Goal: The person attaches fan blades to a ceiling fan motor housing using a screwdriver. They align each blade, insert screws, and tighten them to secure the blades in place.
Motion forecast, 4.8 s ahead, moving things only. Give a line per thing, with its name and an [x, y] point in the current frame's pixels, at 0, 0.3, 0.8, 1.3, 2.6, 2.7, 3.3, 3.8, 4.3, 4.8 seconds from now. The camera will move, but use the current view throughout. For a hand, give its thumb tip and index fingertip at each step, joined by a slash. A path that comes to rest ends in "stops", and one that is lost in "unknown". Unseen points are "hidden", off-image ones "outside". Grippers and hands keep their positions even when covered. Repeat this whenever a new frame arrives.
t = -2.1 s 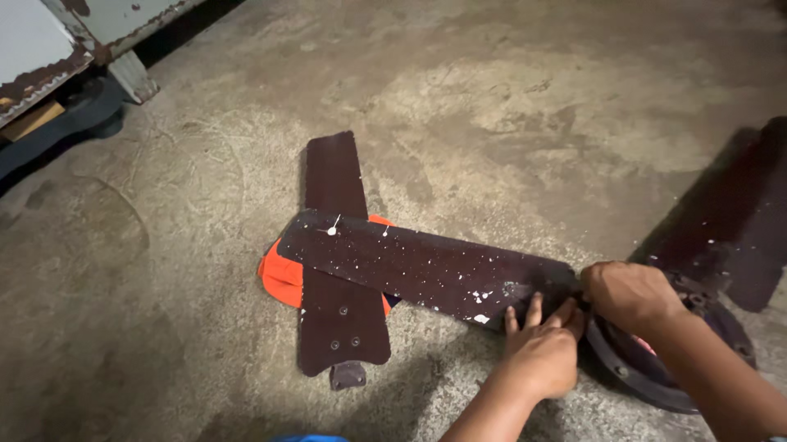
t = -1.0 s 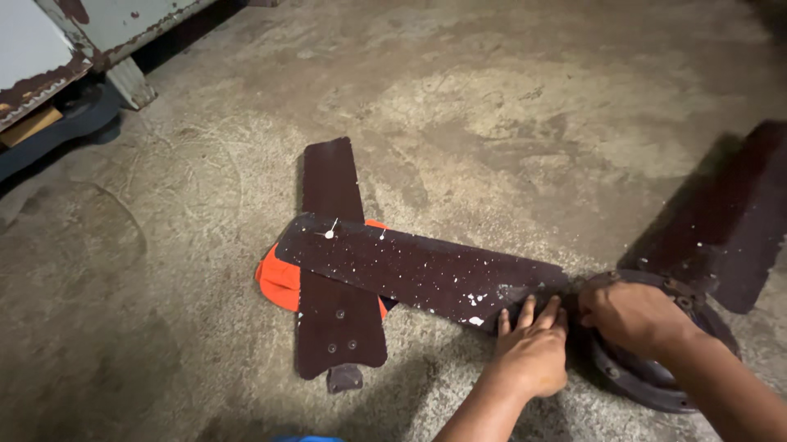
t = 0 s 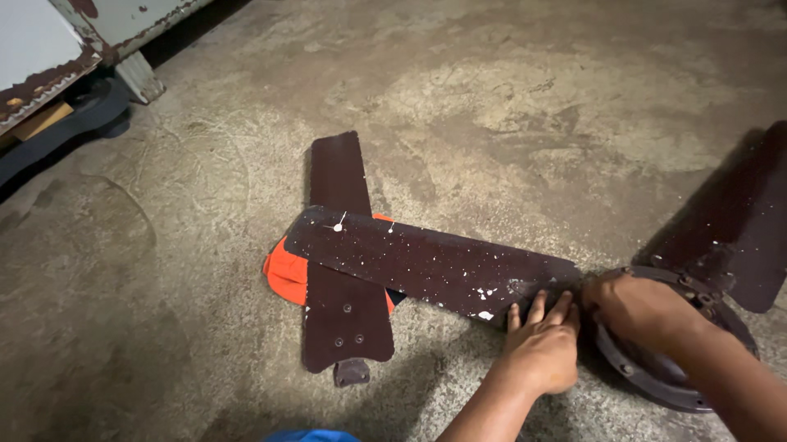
left hand: [557, 360]/[571, 302] [559, 356]/[571, 301] [558, 357]/[570, 301] [563, 342]/[574, 300] [586, 383]/[596, 325] [597, 384]/[604, 325] [601, 380]/[602, 322] [602, 390]/[603, 325] [593, 378]/[601, 322] [592, 376]/[601, 321]
right hand: [595, 308]/[596, 303] [591, 316]/[604, 310] [592, 314]/[589, 304] [580, 297]/[597, 300] [667, 329]/[653, 306] [666, 323]/[652, 303] [673, 301]/[645, 292] [669, 300]/[635, 291] stops

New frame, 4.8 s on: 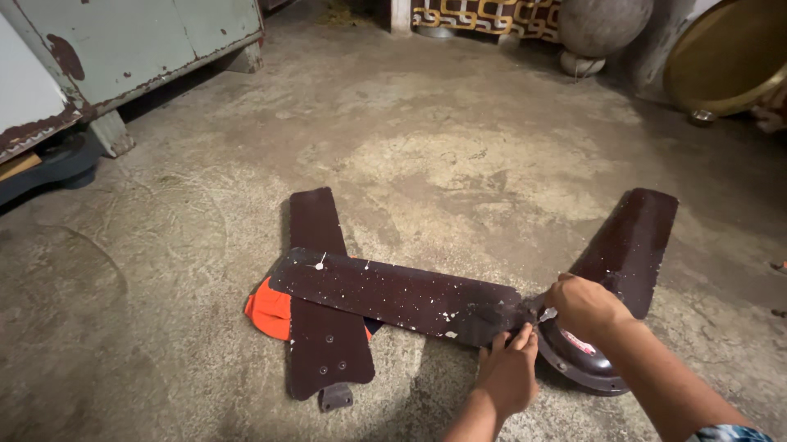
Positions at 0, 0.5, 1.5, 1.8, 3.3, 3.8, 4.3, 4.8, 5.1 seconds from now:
right hand: [571, 313]/[549, 304] [562, 306]/[563, 306] [556, 293]/[565, 295] [557, 295]/[563, 296] [547, 292]/[544, 289] [542, 291]/[548, 290] [561, 297]/[562, 292] [547, 277]/[555, 293] [545, 289]/[552, 289]

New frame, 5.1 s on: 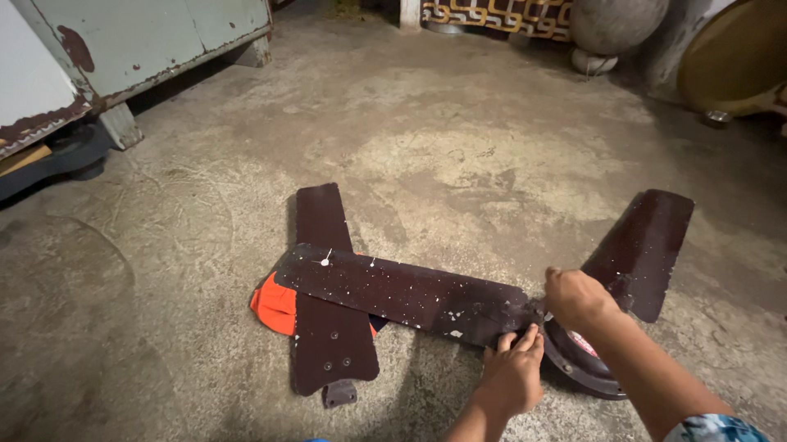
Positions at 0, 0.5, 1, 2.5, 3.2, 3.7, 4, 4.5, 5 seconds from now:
right hand: [552, 290]/[559, 290] [555, 297]/[557, 286] [539, 306]/[556, 302] [546, 310]/[551, 302] [542, 308]/[549, 305] [552, 305]/[550, 306] [551, 308]/[557, 307] [548, 309]/[548, 305] [557, 326]/[552, 319]

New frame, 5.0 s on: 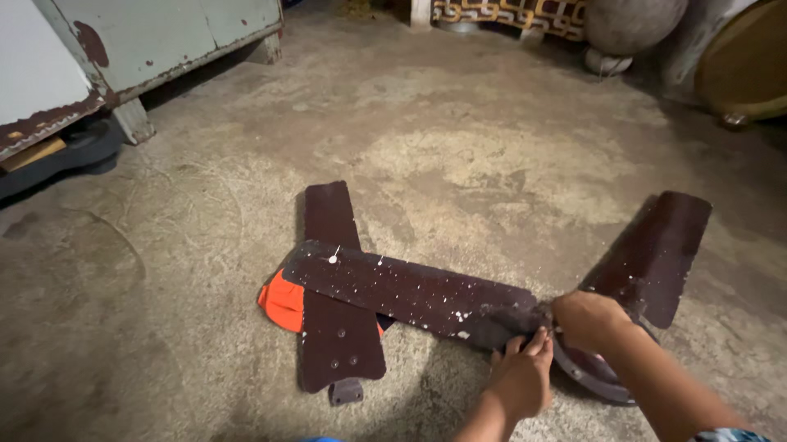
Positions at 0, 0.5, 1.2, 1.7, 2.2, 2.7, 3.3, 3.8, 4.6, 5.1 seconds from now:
dark brown ceiling fan motor with two blades: [603, 355] [604, 354] [598, 353] [598, 352] [598, 351] [598, 350] [599, 350] [608, 337] stops
small clear-handled screwdriver: hidden hidden [560, 311] [559, 309] [556, 310] hidden hidden [585, 339] stops
left hand: [537, 382]/[546, 335] [541, 385]/[546, 333] [536, 385]/[545, 337] [538, 388]/[544, 337] [536, 386]/[544, 337] [534, 382]/[543, 336] [534, 385]/[545, 333] [529, 361]/[542, 325] [543, 339]/[549, 313] [557, 317]/[553, 313]
right hand: [569, 327]/[563, 320] [582, 340]/[589, 344] [576, 308]/[564, 304] [570, 301]/[569, 301] [566, 302]/[565, 303] [562, 303]/[573, 302] [573, 326]/[569, 314] [585, 357]/[591, 337] [581, 353]/[587, 336] [581, 353]/[584, 338]

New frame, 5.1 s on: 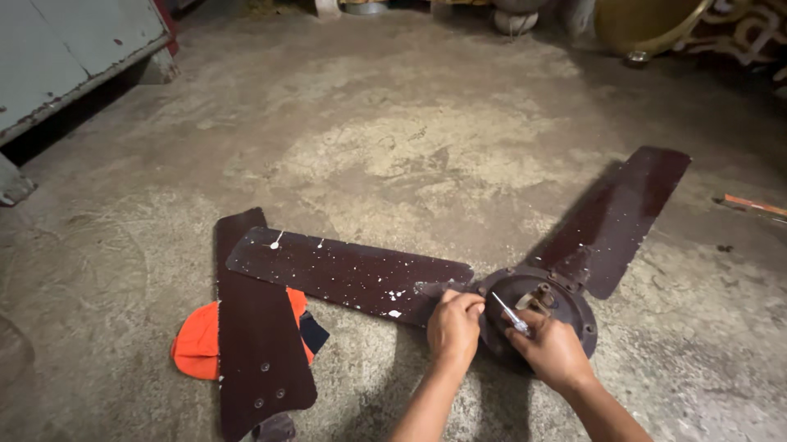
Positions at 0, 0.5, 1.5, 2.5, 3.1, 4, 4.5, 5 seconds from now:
dark brown ceiling fan motor with two blades: [536, 314] [536, 314] [536, 312] [533, 315] [535, 317] [531, 309] [527, 292] [516, 307]
small clear-handled screwdriver: [514, 317] [513, 315] [519, 311] [518, 311] [519, 311] [519, 305] [521, 299] [575, 277]
left hand: [483, 305]/[479, 301] [478, 306]/[482, 298] [477, 306]/[473, 303] [473, 308]/[475, 306] [474, 306]/[472, 305] [465, 316]/[474, 297] [465, 329]/[464, 301] [423, 322]/[402, 307]
right hand: [512, 336]/[515, 319] [512, 331]/[511, 316] [513, 328]/[507, 322] [510, 329]/[505, 323] [512, 327]/[506, 322] [515, 321]/[510, 316] [522, 318]/[521, 307] [565, 293]/[570, 277]

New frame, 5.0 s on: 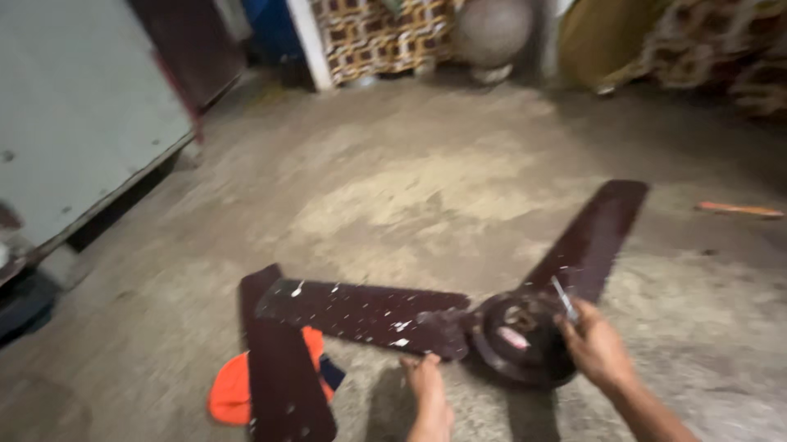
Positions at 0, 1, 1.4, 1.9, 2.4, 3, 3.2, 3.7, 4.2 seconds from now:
dark brown ceiling fan motor with two blades: [523, 336] [533, 347] [539, 342] [545, 339] [558, 338] [557, 312] stops
loose dark brown fan blade: [283, 365] [283, 365] [283, 365] [283, 365] [283, 365] [283, 365] [283, 365] [257, 385] [267, 351]
small clear-handled screwdriver: [566, 302] [512, 299] [518, 296] [626, 320] [612, 348] [589, 326] hidden hidden hidden
left hand: [437, 358]/[418, 345] [458, 358]/[441, 351] [464, 357]/[448, 349] [534, 378]/[496, 364] [525, 358]/[503, 337] [522, 340]/[496, 313] [446, 348]/[430, 315] [305, 360]/[276, 346] [303, 330]/[256, 346]
right hand: [558, 318]/[563, 302] [526, 311]/[534, 312] [531, 305]/[541, 308] [609, 325]/[623, 328] [596, 352]/[618, 337] [576, 338]/[609, 316] [495, 370]/[511, 347] [354, 418]/[373, 415] [326, 367]/[335, 367]

